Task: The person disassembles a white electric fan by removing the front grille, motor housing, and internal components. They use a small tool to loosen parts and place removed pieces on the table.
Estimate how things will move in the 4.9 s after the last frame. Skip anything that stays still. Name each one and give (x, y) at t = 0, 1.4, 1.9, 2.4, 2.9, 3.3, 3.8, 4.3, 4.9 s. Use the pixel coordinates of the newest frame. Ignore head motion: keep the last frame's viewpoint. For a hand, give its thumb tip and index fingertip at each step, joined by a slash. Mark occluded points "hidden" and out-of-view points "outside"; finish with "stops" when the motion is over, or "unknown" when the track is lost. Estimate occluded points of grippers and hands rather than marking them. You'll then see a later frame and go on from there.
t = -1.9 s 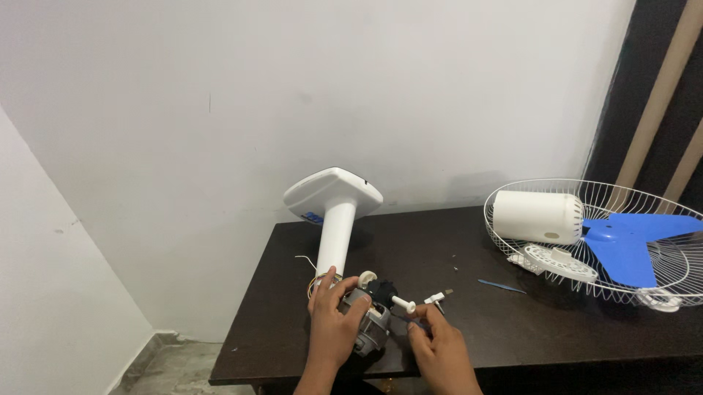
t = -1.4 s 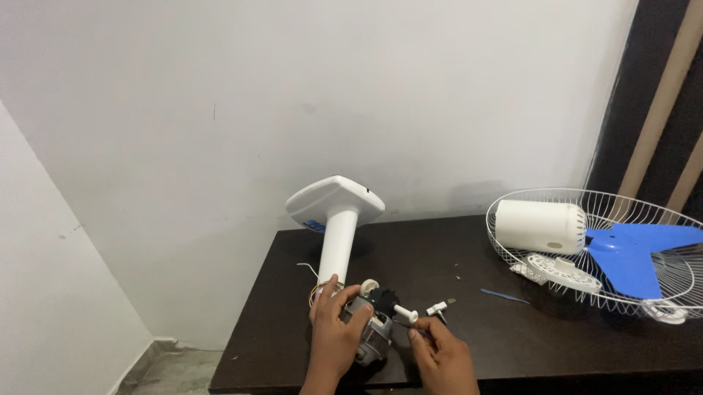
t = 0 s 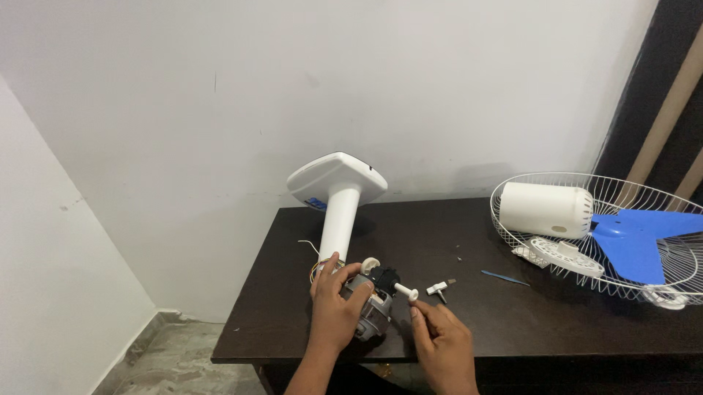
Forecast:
right hand: (413, 312)/(411, 303) (413, 301)/(410, 305) (415, 299)/(412, 300) (413, 303)/(412, 303) (413, 304)/(411, 308) (418, 291)/(413, 301) (419, 291)/(410, 298) (414, 297)/(412, 293) (410, 306)/(405, 301)

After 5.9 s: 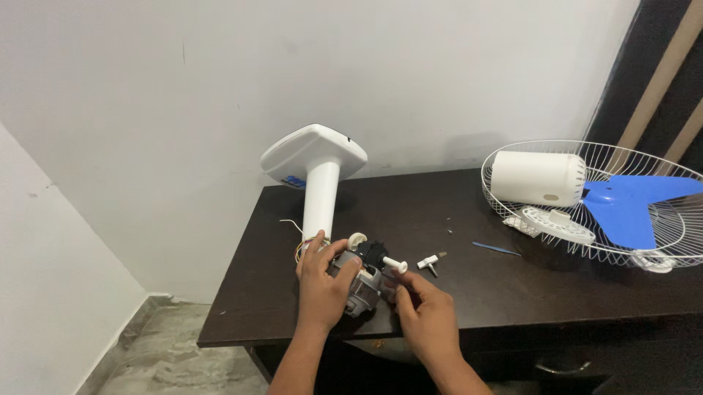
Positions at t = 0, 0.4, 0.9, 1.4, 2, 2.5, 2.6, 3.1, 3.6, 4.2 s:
right hand: (400, 287)/(394, 272) (406, 280)/(399, 277) (410, 287)/(402, 269) (388, 289)/(394, 267) (381, 270)/(387, 269) (386, 271)/(390, 273) (386, 271)/(391, 274) (386, 268)/(391, 269) (385, 274)/(391, 269) (384, 279)/(388, 257)

